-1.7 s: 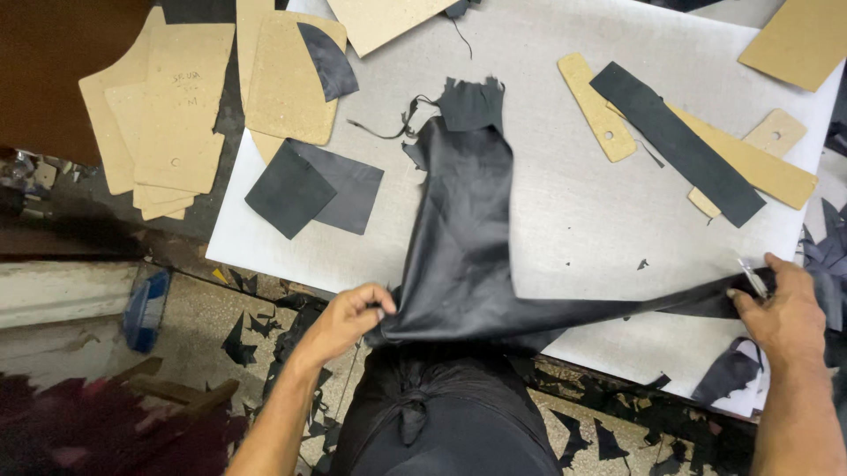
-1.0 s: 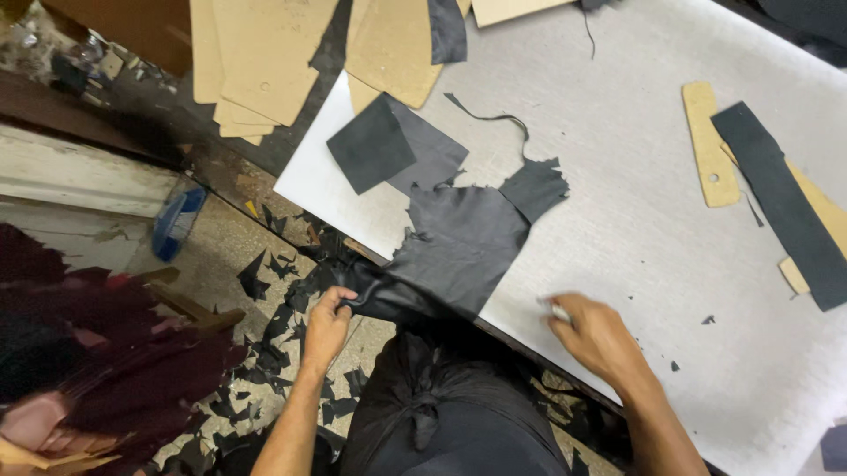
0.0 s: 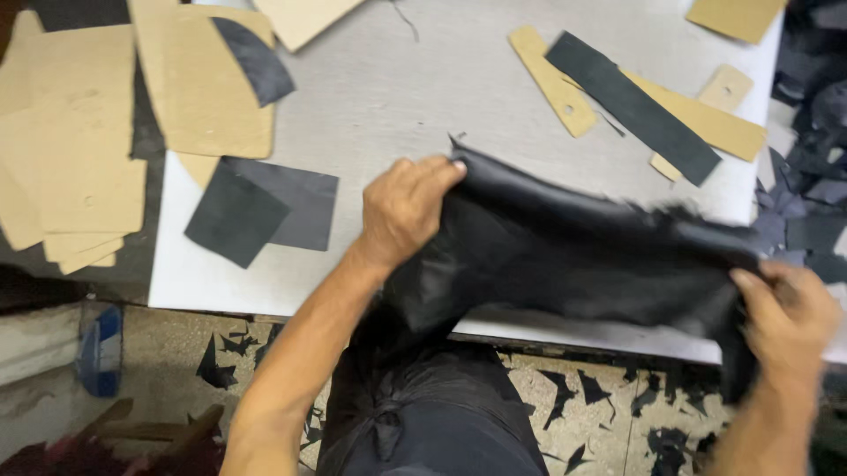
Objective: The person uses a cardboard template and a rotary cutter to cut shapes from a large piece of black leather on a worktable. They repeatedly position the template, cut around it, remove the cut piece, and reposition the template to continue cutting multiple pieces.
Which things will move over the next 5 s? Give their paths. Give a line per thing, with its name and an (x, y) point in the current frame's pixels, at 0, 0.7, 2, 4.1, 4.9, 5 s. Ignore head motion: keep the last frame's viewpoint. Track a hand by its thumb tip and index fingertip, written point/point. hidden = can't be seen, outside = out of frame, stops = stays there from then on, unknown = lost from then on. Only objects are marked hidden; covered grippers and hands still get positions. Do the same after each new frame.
large ragged black leather piece: (576, 258) (510, 226) (518, 224) (510, 222) stops
curved cardboard template with black writing: (86, 126) (86, 126) hidden (221, 155) (239, 145) (284, 144)
cardboard template with red writing: hidden hidden hidden (238, 171) (176, 198) (205, 193)
large plain cardboard template: hidden hidden hidden (196, 90) (174, 106) (192, 101)
slim metal cutting knife: (774, 284) (689, 274) (692, 290) hidden (531, 293) (528, 293)
left hand: (434, 182)/(454, 169) (504, 244)/(479, 190) (469, 249)/(439, 198) (231, 239)/(225, 217) (207, 229)/(217, 216) (235, 226)/(237, 215)
right hand: (723, 269)/(739, 270) (666, 272)/(679, 282) (677, 295)/(697, 291) (517, 251)/(527, 252) (526, 278)/(535, 287) (523, 280)/(532, 286)

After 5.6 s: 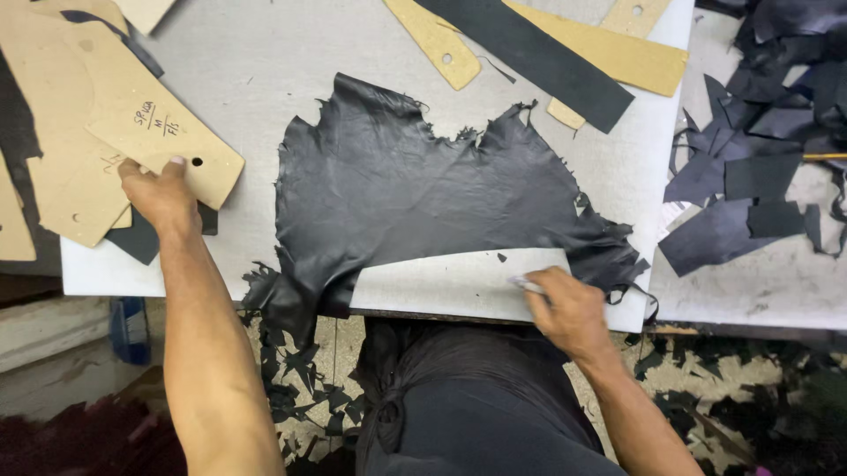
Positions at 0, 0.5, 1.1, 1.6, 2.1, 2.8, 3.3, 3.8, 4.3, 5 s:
large ragged black leather piece: (417, 192) (438, 198) (472, 198) (357, 202) (376, 207) (377, 205) (352, 200) stops
curved cardboard template with black writing: (152, 122) (328, 155) (412, 158) (472, 194) stops
slim metal cutting knife: (529, 286) (651, 253) (655, 259) (578, 225) (642, 243) (652, 259) (596, 212) (434, 146) (443, 119) (446, 148)
left hand: (175, 144)/(116, 135) (282, 197)/(285, 177) (396, 209)/(398, 200) (460, 248)/(455, 254) (502, 230)/(485, 170) (548, 268)/(553, 213) (552, 275)/(550, 213) (486, 225)/(446, 166) (489, 228)/(455, 169) (486, 229)/(429, 159)
right hand: (531, 285)/(530, 279) (628, 258)/(641, 259) (630, 255)/(646, 250) (557, 230)/(568, 208) (613, 241)/(639, 242) (628, 259)/(650, 251) (600, 226)/(608, 203) (452, 151)/(437, 142) (441, 144)/(419, 139) (469, 172)/(455, 148)

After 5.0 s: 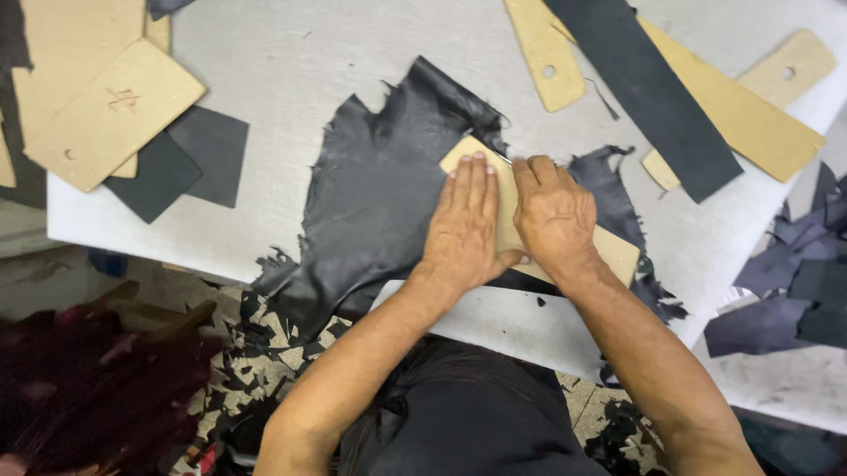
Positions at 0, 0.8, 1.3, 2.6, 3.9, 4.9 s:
curved cardboard template with black writing: (529, 218) (529, 218) (529, 218) (529, 218) (620, 231) (606, 287)
slim metal cutting knife: (510, 160) (628, 269) (611, 334) (518, 315) (652, 411) (691, 371)
curved black leather panel: hidden hidden hidden hidden (621, 204) (791, 76)
left hand: (529, 258)/(486, 167) (579, 281)/(614, 248) (558, 244)/(566, 230) (520, 215)/(530, 189) (567, 189)/(574, 187) (365, 249)/(341, 194)
right hand: (528, 192)/(519, 163) (626, 270)/(633, 259) (609, 350)/(616, 336) (521, 321)/(520, 310) (654, 425)/(663, 418) (648, 348)/(643, 342)

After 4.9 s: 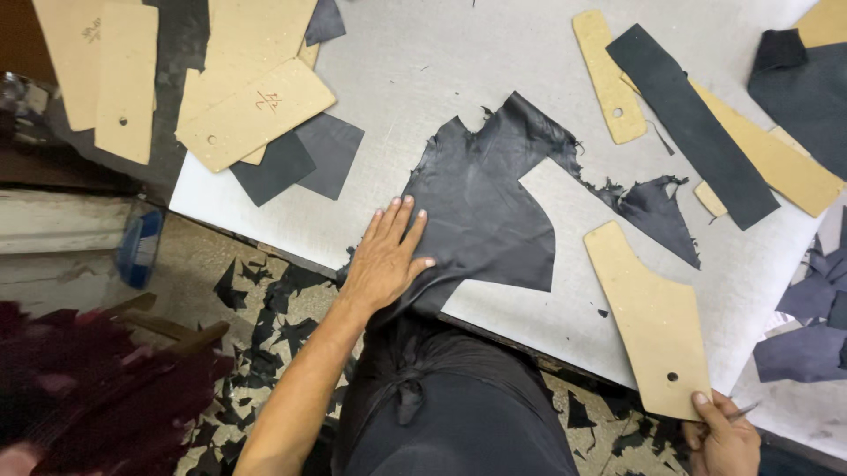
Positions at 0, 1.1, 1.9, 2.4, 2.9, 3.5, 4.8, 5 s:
large ragged black leather piece: (476, 212) (435, 309) (562, 269) (538, 259) (534, 264) (450, 250) (462, 252) (503, 286)
curved cardboard template with black writing: (651, 324) (780, 254) (788, 258) (756, 253) (671, 259) (564, 267) (585, 269) (581, 268)
slim metal cutting knife: (741, 413) (548, 306) (786, 311) hidden hidden (592, 374) (709, 337) (694, 362)
left hand: (438, 259)/(423, 206) (330, 316)/(326, 318) (491, 272)/(506, 216) (457, 211)/(466, 177) (411, 198)/(410, 182) (546, 293)/(561, 255) (550, 280)/(559, 241) (471, 227)/(483, 200)
right hand: (695, 388)/(689, 383) (532, 320)/(541, 328) (764, 305)/(794, 303) (801, 274)/(825, 267) unknown

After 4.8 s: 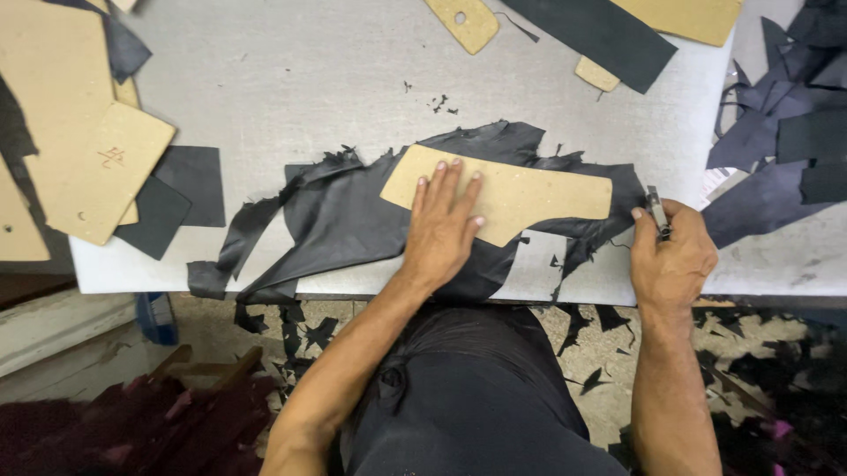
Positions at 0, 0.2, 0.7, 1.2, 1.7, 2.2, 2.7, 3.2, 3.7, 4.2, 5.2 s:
large ragged black leather piece: (371, 225) (422, 243) (343, 222) stops
slim metal cutting knife: (658, 214) (645, 247) (614, 255) (531, 185) (456, 153) (642, 216) (610, 284) (758, 146) (452, 151) (498, 76) (471, 231)
black leather scrap with thin tail: hidden hidden hidden hidden hidden hidden hidden (683, 94) (675, 112) stops
left hand: (476, 217)/(470, 174) (368, 197)/(366, 166) (445, 236)/(442, 204) (491, 239)/(487, 191) (483, 235)/(479, 195) (518, 230)/(538, 191) (563, 237)/(598, 195) (556, 243)/(579, 206) (505, 272)/(493, 208) (502, 264)/(496, 208) (434, 166)/(483, 166)
right hand: (643, 215)/(658, 216) (631, 237)/(643, 241) (601, 252)/(619, 243) (544, 198)/(540, 177) (477, 177)/(465, 151) (645, 221)/(648, 210) (614, 283)/(617, 274) (743, 164)/(739, 150) (450, 179)/(428, 170) (480, 115)/(458, 110) (479, 244)/(466, 224)

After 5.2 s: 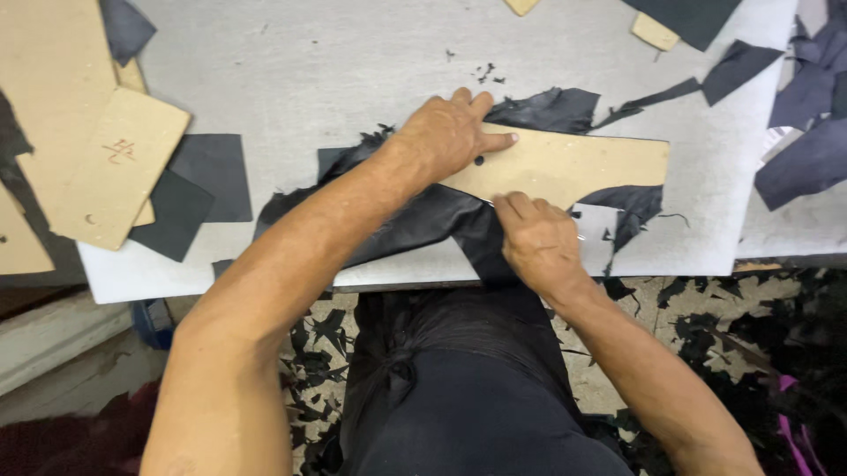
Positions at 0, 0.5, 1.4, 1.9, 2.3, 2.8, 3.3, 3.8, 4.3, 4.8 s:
curved cardboard template with black writing: (556, 165) (556, 165) (556, 165) (439, 35) (441, 28) stops
slim metal cutting knife: (510, 208) (607, 196) (727, 196) (653, 155) (718, 111) outside (627, 263) (687, 75) outside hidden
curved black leather panel: outside outside outside outside outside outside (631, 136) (581, 151) (590, 46) hidden
curved black leather panel: hidden hidden hidden (522, 160) (594, 158) (626, 146) (523, 162) (588, 157) (601, 41) hidden
black leather scrap with thin tail: (732, 71) (732, 71) (732, 71) (602, 50) (623, 37) stops
left hand: (464, 141)/(515, 139) (532, 202)/(500, 133) (532, 203)/(509, 129) (440, 95)/(412, 43) (531, 143)/(529, 137) (542, 169)/(531, 161) (600, 166)/(595, 148) (527, 156)/(517, 133) (504, 55)/(494, 35) unknown
right hand: (519, 221)/(504, 201) (618, 213)/(590, 205) (728, 198)/(711, 183) (638, 175)/(662, 151) (705, 115)/(723, 109) outside (604, 228)/(603, 202) (670, 99)/(710, 75) outside unknown

